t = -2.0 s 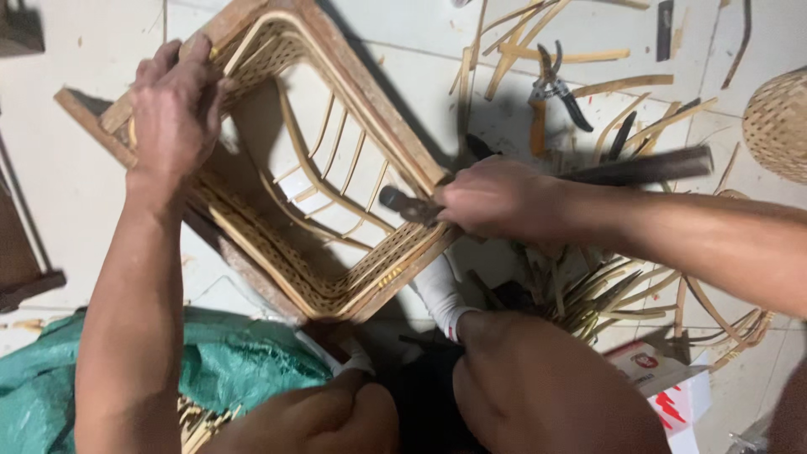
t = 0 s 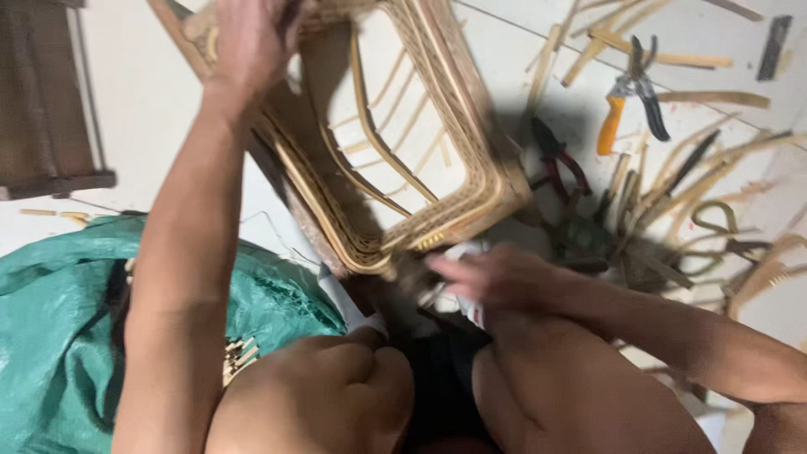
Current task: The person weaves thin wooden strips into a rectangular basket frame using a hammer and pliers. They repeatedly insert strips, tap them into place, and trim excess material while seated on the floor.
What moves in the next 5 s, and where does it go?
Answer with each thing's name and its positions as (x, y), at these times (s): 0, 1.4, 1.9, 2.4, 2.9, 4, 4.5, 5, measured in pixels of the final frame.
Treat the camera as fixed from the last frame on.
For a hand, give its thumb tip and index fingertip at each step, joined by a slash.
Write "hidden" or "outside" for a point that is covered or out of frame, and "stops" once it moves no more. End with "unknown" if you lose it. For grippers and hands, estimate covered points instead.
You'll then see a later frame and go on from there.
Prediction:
ball-peen hammer: (460, 325) (378, 14) (241, 59) outside (499, 57) (480, 58) stops
woven basket in wooden frame: hidden (357, 140) (357, 131) (354, 139) (343, 127) (348, 129) (354, 136) (355, 138)
right hand: (453, 295)/(448, 267) outside (162, 58)/(157, 47) outside (464, 8)/(469, 5) (207, 76)/(230, 37) (217, 77)/(226, 68) (223, 70)/(219, 73)

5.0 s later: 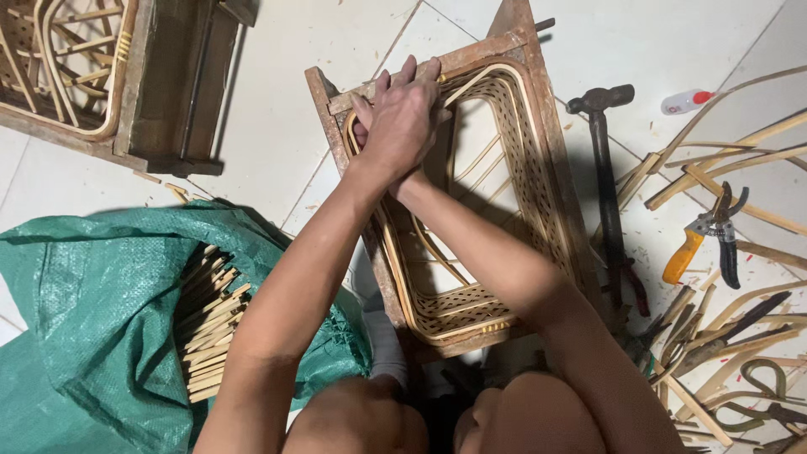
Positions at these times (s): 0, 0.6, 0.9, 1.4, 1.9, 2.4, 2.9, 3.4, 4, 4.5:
ball-peen hammer: (607, 183) (607, 183) (607, 183) (607, 183) (607, 183) (607, 183) (607, 183) (607, 183) (607, 183) (631, 167)
left hand: (438, 108)/(433, 62) (445, 115)/(432, 111) (453, 123)/(444, 117) (436, 120)/(432, 101) (431, 126)/(429, 114) (442, 128)/(434, 120) (423, 107)/(430, 104) (425, 107)/(432, 104) (442, 109)/(434, 110) (432, 107)/(422, 111)
right hand: (369, 110)/(359, 107) (457, 78)/(450, 91) (453, 76)/(449, 90) (450, 81)/(446, 98) (450, 90)/(445, 105) (456, 97)/(450, 111) (366, 107)/(365, 117) (354, 121)/(360, 134) (603, 144)/(617, 139) (609, 135)/(621, 138)

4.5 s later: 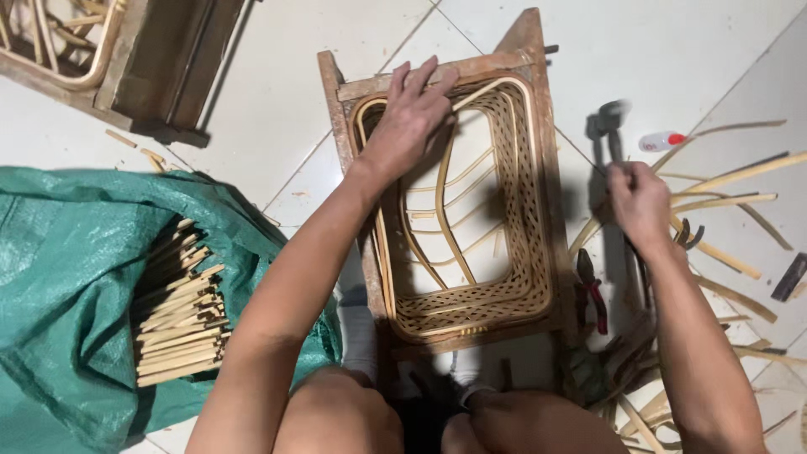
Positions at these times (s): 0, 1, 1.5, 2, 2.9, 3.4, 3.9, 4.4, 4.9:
ball-peen hammer: (628, 202) (430, 131) (646, 177) (651, 253) (676, 364) (547, 376) (615, 307) (595, 240) (605, 245)
woven basket in wooden frame: (454, 208) (453, 198) (445, 210) (455, 210) (469, 210) (461, 206) (453, 202) (456, 195) (476, 206)
left hand: (448, 116)/(438, 120) (445, 119)/(446, 103) (447, 119)/(436, 118) (458, 118)/(451, 115) (455, 134)/(449, 128) unknown
right hand: (609, 167)/(618, 172) (390, 111)/(384, 82) (639, 152)/(627, 127) (625, 230)/(627, 206) (574, 338)/(582, 333) (494, 342)/(481, 320) (608, 294)/(600, 275) (582, 202)/(591, 207) (464, 321)/(460, 305)

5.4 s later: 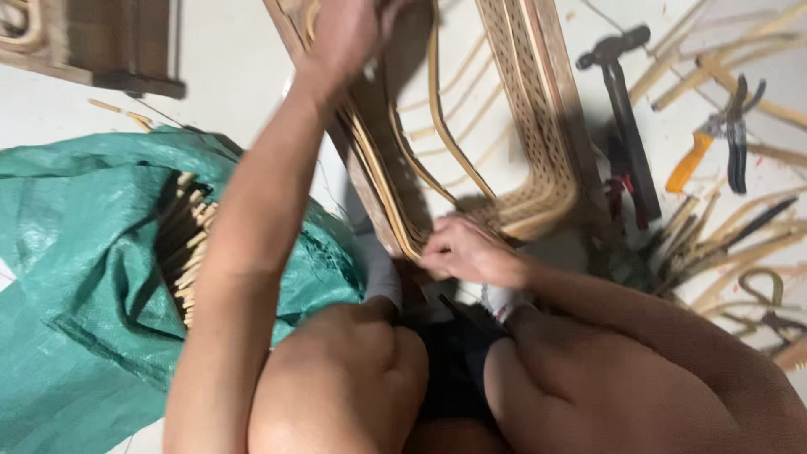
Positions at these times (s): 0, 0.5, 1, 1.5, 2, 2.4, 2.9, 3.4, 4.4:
woven basket in wooden frame: (441, 107) (437, 123) (451, 134) (456, 130) (465, 127) (464, 126) (472, 123) (467, 118) (471, 143)
right hand: (428, 267)/(433, 265) (420, 189)/(421, 191) (351, 140)/(353, 139) (360, 130)/(359, 136) (547, 55)/(500, 51) (534, 68)/(498, 55) (537, 72)/(506, 57) (537, 66)/(508, 52) (692, 101)/(690, 103)

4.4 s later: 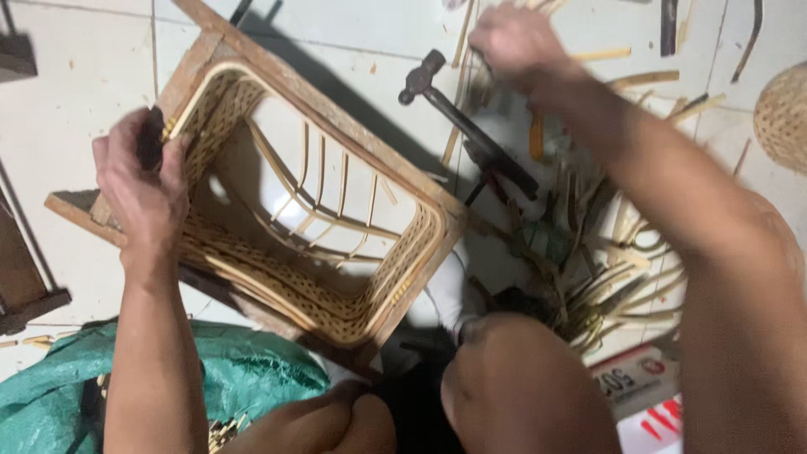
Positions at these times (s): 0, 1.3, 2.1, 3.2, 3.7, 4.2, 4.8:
woven basket in wooden frame: (303, 202) (285, 205) (313, 203) (265, 201) (264, 203) (265, 206) (265, 225)
left hand: (177, 145)/(147, 115) (166, 154)/(153, 129) (202, 151)/(177, 130) (144, 146)/(133, 137) (138, 145)/(132, 140) (132, 157)/(121, 140) (146, 159)/(134, 121)
right hand: (480, 37)/(481, 39) (501, 13)/(504, 10) unknown

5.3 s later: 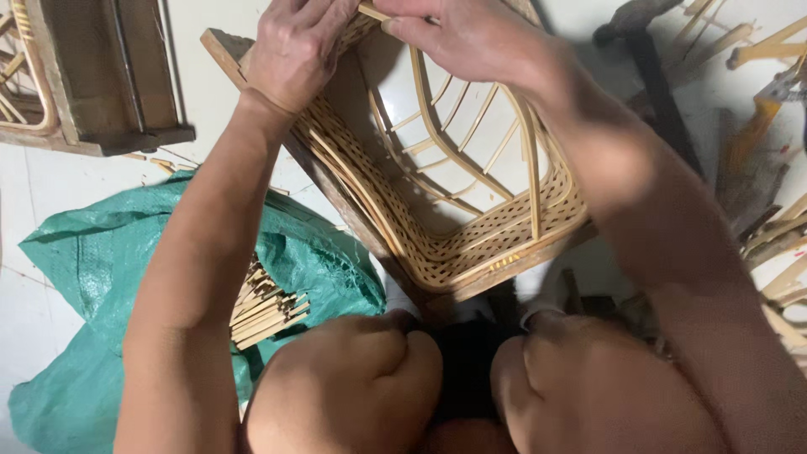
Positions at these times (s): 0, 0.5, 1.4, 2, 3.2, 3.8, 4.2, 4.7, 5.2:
ball-peen hammer: (662, 95) (662, 95) (662, 95) (799, 69) (398, 221) (436, 157) (438, 123) (423, 109) (464, 56)
woven basket in wooden frame: (429, 132) (446, 136) (447, 123) (449, 129) (475, 117) (473, 109) (474, 112) (474, 111) (461, 127)
curved rattan strip: (511, 95) (529, 98) (475, 25) stops
left hand: (330, 25)/outside (340, 29)/outside (326, 99)/(287, 109) (317, 141)/(279, 149) (337, 141)/(297, 142) (340, 128)/(237, 107) (340, 119)/(247, 100) (327, 116)/(297, 119) (326, 104)/(295, 98)
right hand: (403, 31)/(396, 20) (406, 28)/(410, 13) (648, 184)/(628, 152) (783, 60)/(798, 64) (384, 151)/(360, 185) (331, 172)/(326, 140) (325, 138)/(327, 119) (316, 125)/(310, 96) (340, 2)/outside

